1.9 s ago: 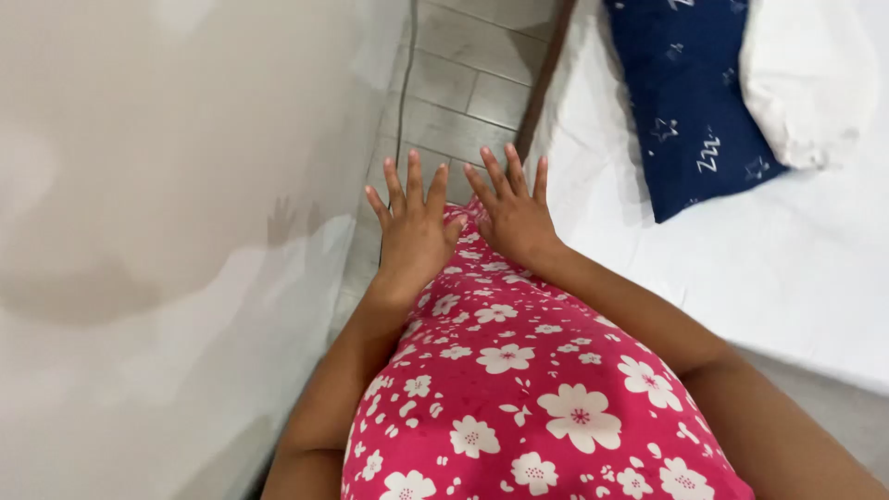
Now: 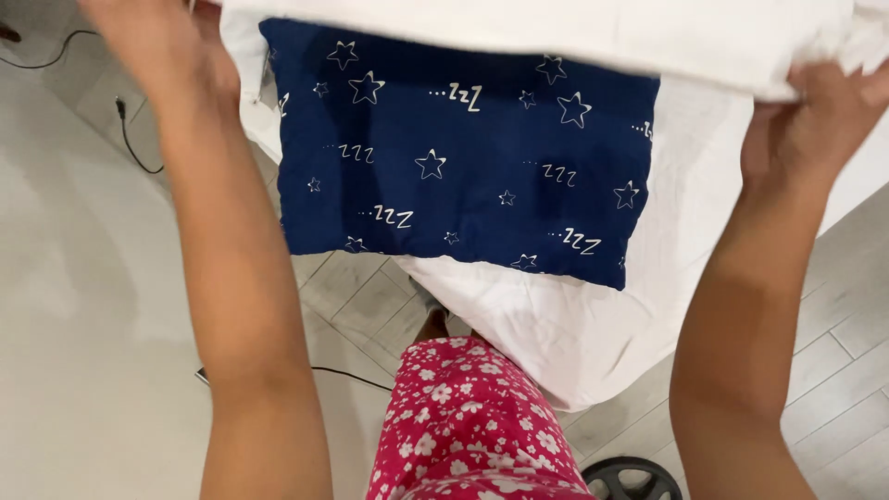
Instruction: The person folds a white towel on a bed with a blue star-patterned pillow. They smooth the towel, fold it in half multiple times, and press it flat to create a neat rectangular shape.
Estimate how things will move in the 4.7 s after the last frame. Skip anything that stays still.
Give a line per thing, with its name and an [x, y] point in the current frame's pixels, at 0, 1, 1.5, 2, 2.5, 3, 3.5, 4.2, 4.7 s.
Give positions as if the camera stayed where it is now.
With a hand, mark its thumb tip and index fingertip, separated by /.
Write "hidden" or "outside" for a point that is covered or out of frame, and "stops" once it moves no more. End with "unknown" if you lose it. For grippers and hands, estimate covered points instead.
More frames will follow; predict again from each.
white towel: [542, 31] [447, 129] [443, 113] [445, 87] [448, 116] [445, 89] [445, 101] [451, 116] [436, 128]
right hand: [787, 77]/[873, 21] [566, 160]/[593, 137] [588, 175]/[620, 157] [594, 113]/[577, 88] [606, 138]/[644, 127] [561, 104]/[593, 83] [517, 46]/[537, 28] [573, 61]/[598, 46] [572, 61]/[593, 47]

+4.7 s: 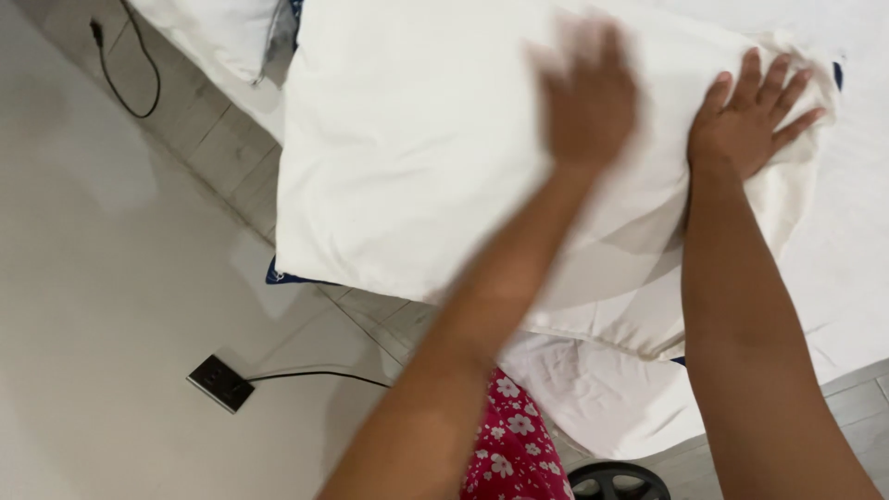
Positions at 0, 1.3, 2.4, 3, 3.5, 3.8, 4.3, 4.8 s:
white towel: [521, 160] [546, 168] [555, 154] [624, 92] [643, 79] [576, 130] [567, 162] [544, 190]
left hand: [603, 81]/[593, 44] [332, 95]/[304, 76] [309, 65]/[295, 49] outside [215, 105]/[186, 24] [314, 241]/[313, 201] [300, 255]/[304, 233] [424, 232]/[423, 216]
right hand: [723, 74]/[753, 53] [697, 248]/[746, 232] [821, 176]/[848, 168] outside outside [768, 309]/[773, 275] [775, 342]/[777, 317] [755, 292]/[742, 282]

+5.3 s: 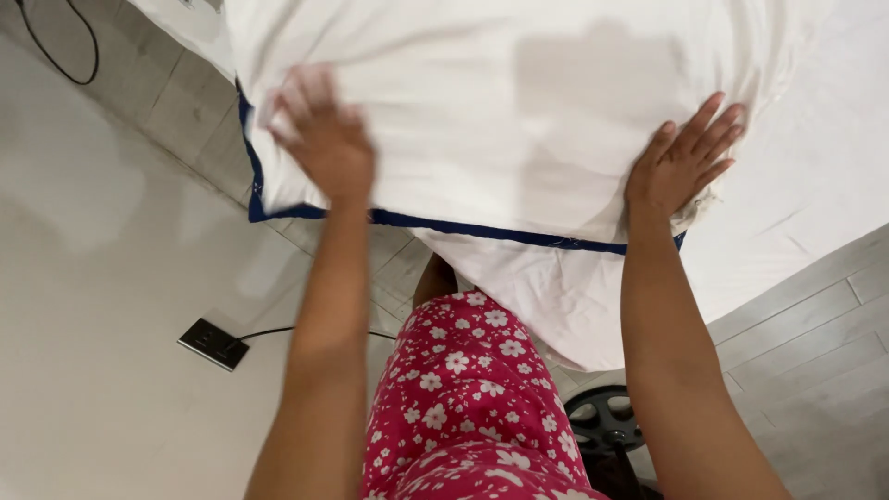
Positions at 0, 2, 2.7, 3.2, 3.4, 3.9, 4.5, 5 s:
white towel: [486, 90] [489, 71] [511, 68] [508, 82] [510, 76] [511, 80] [493, 86] [536, 68]
left hand: [360, 105]/[326, 71] outside [314, 6]/outside [308, 5]/outside outside outside [451, 135]/[434, 93] [292, 49]/[249, 49]
right hand: [674, 122]/[719, 99] [702, 65]/[753, 42] [527, 61]/[556, 6] outside [588, 24]/outside [687, 147]/[732, 127] [703, 143]/[743, 124] [803, 101]/[809, 115]

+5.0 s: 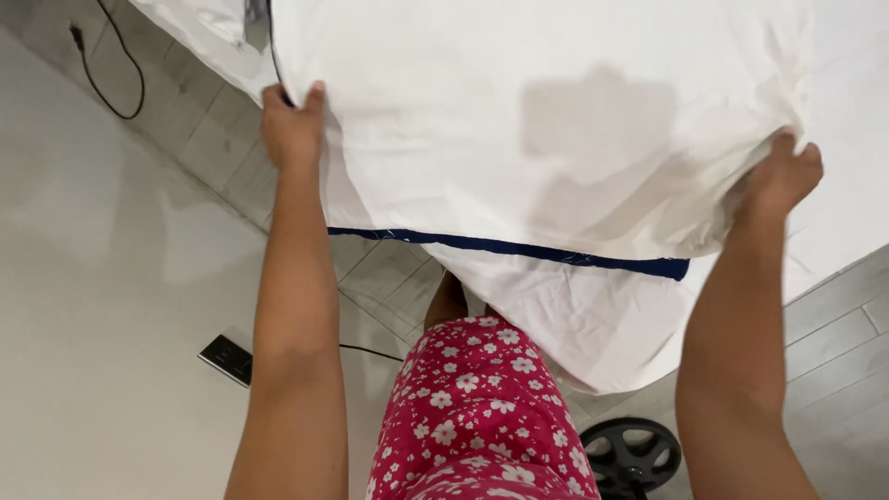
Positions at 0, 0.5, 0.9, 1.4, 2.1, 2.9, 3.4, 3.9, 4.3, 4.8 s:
white towel: [528, 97] [555, 45] [497, 177] [478, 132] [505, 149] [496, 153] [512, 147] [505, 138] [497, 144] [475, 141]
left hand: [312, 83]/[275, 83] [187, 50]/[216, 27] [289, 223]/[277, 197] [593, 128]/[590, 78] [315, 88]/[290, 67] [466, 63]/[478, 14] [492, 47]/[479, 30] [487, 18]/[485, 15] [487, 13]/[483, 13] [605, 118]/[613, 71]
right hand: [775, 125]/[783, 138] outside [694, 263]/[724, 260] [566, 114]/[595, 67] [462, 125]/[470, 75] [708, 149]/[723, 121] unknown

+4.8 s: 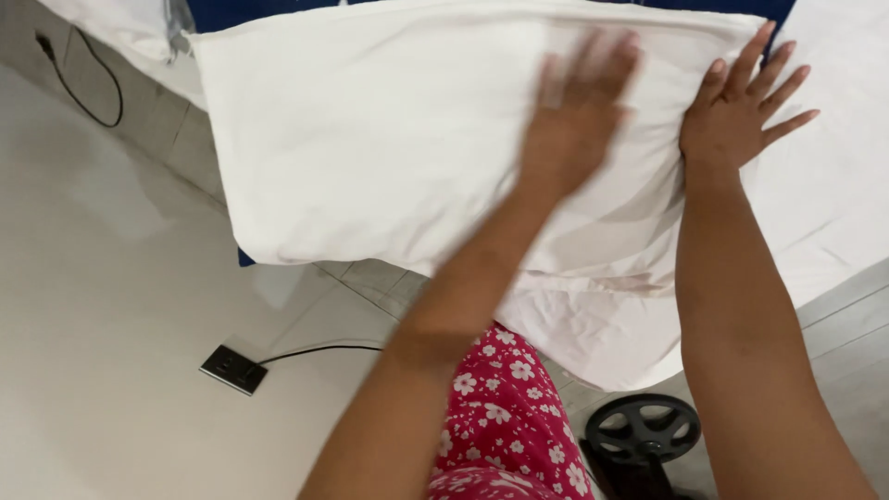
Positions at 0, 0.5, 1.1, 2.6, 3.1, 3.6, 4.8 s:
white towel: [465, 139] [487, 130] [492, 131] [590, 148] [594, 129] [568, 118] outside
left hand: [617, 108]/[626, 49] [328, 50]/[279, 19] [279, 126]/[242, 98] [490, 195]/[454, 172] [481, 7]/outside [468, 150]/[449, 102] outside
right hand: [720, 61]/[767, 29] [712, 64]/[773, 24] [678, 59]/[739, 17] [667, 206]/[673, 176] [660, 246]/[675, 202] [769, 103]/[722, 94] unknown

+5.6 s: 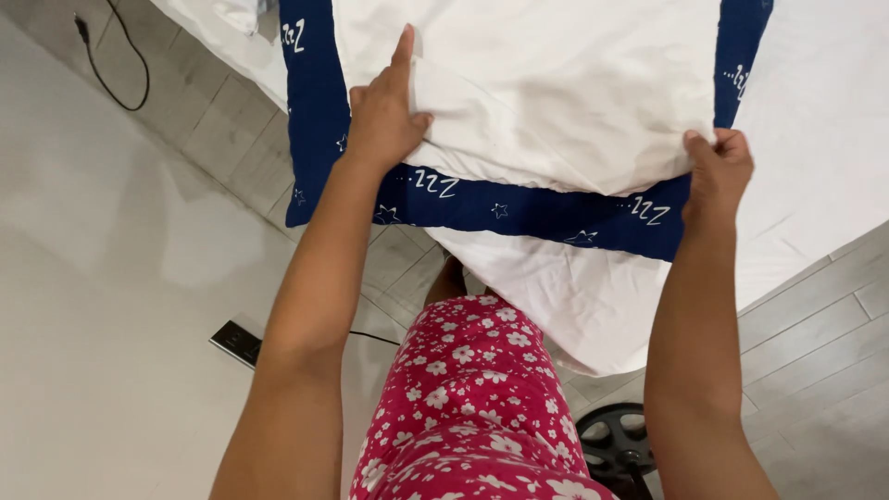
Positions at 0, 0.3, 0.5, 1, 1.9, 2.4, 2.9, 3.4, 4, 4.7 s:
white towel: [535, 76] [522, 83] [518, 93] [518, 91] [523, 47] [511, 79] [508, 93] [508, 93] [517, 101] [513, 74]
left hand: [429, 115]/[408, 36] [349, 162]/[360, 149] [352, 155]/[346, 141] [364, 114]/[357, 104] outside [349, 109]/[332, 85] [371, 113]/[331, 80] [600, 142]/[591, 90] [388, 99]/[355, 70] [636, 98]/[644, 44]
right hand: [689, 133]/[704, 133] [685, 157]/[674, 160] [668, 166]/[662, 163] [681, 154]/[681, 136] outside [665, 186]/[661, 188] [657, 193]/[697, 151] [611, 99]/[642, 68] [421, 134]/[426, 87] [614, 89]/[655, 59]

